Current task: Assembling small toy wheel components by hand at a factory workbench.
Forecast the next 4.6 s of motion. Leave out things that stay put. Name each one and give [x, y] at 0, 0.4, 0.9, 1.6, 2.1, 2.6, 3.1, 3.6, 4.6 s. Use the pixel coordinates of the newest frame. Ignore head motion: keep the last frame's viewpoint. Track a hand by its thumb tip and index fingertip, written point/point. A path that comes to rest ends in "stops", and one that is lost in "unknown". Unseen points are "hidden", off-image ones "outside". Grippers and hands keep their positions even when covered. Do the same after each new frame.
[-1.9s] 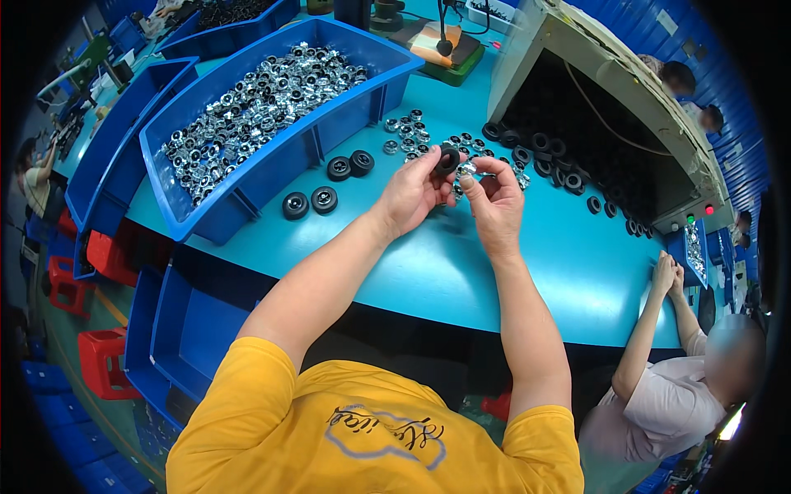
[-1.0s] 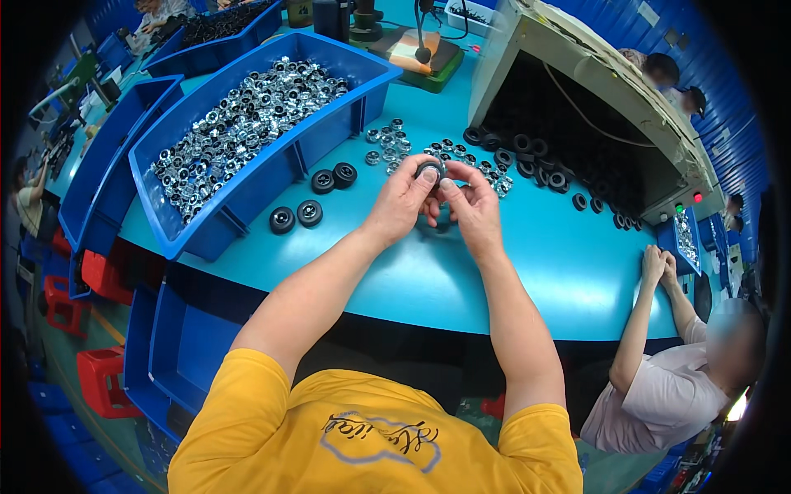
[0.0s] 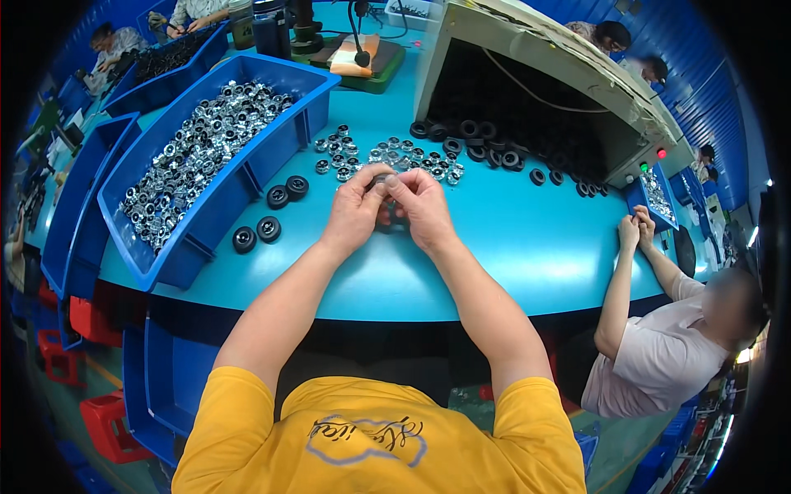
left hand: [388, 183]/[396, 179] [381, 181]/[388, 171] [390, 200]/[396, 164] [391, 196]/[400, 170] [390, 188]/[396, 168] [384, 183]/[385, 178] [377, 180]/[383, 171] [390, 197]/[394, 170] [397, 204]/[393, 178]

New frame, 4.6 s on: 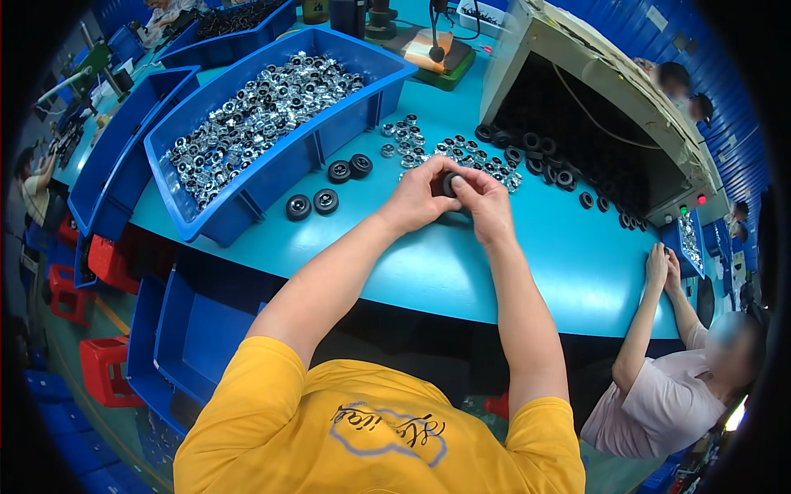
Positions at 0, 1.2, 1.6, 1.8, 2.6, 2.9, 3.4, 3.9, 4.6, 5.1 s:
black rubber toy tire: [449, 184] [455, 177] [449, 170] [451, 172] [455, 177] [448, 169] [354, 198] stops
chrome wheel hub: hidden [458, 177] [449, 170] [452, 173] [457, 177] [449, 169] [354, 198] stops
black rubber toy tire: hidden hidden hidden hidden hidden hidden [566, 178] [539, 166] [467, 170] [472, 175]
left hand: [460, 200]/[461, 175] [462, 197]/[470, 166] [456, 188]/[450, 157] [453, 190]/[450, 160] [452, 191]/[452, 164] [453, 187]/[443, 161] [356, 211]/[349, 185] [433, 201]/[436, 181] [455, 166]/[464, 171] [460, 171]/[468, 175]
right hand: [456, 181]/[452, 170] [470, 168]/[464, 163] [468, 170]/[455, 167] [458, 174]/[455, 167] [460, 179]/[456, 170] [501, 163]/[495, 155] [564, 190]/[569, 183] [533, 182]/[541, 174] [508, 182]/[516, 166] [497, 192]/[506, 182]

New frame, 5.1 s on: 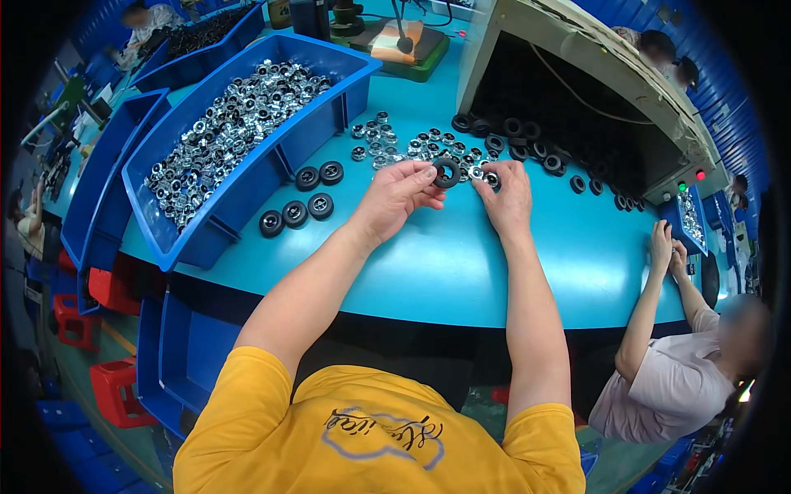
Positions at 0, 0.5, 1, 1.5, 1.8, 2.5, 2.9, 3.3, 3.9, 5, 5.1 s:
chrome wheel hub: [491, 179] [485, 161] [472, 163] [476, 162] [476, 163] [450, 178] [448, 181] [456, 174] [448, 175] [439, 181] [435, 183]
left hand: [432, 170]/[442, 173] [427, 172]/[438, 154] [415, 159]/[444, 153] [411, 159]/[443, 165] [413, 159]/[445, 167] [416, 157]/[440, 163] [425, 164]/[443, 170] [415, 159]/[441, 167] [415, 159]/[445, 170] [439, 175]/[448, 173] [440, 178]/[448, 174]
right hand: [479, 185]/[487, 173] [481, 172]/[493, 164] [473, 172]/[481, 163] [475, 171]/[482, 160] [476, 171]/[483, 160] [448, 191]/[458, 171] [445, 193]/[453, 172] [453, 187]/[459, 163] [444, 192]/[454, 182] [446, 185]/[441, 174] [446, 187]/[438, 178]

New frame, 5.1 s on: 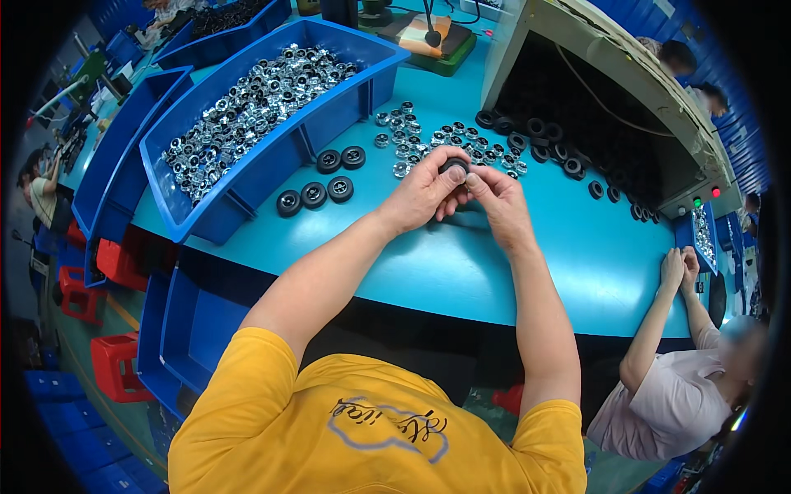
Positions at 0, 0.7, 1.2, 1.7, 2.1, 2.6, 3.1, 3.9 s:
black rubber toy tire: [454, 170] [456, 173] [462, 178] [465, 177] [464, 179] [463, 182] [471, 183] [462, 177]
left hand: [463, 169]/[470, 166] [471, 187]/[468, 156] [476, 188]/[476, 163] [466, 183]/[475, 168] [467, 190]/[479, 171] [465, 197]/[473, 164] [464, 202]/[473, 169] [465, 195]/[470, 161]

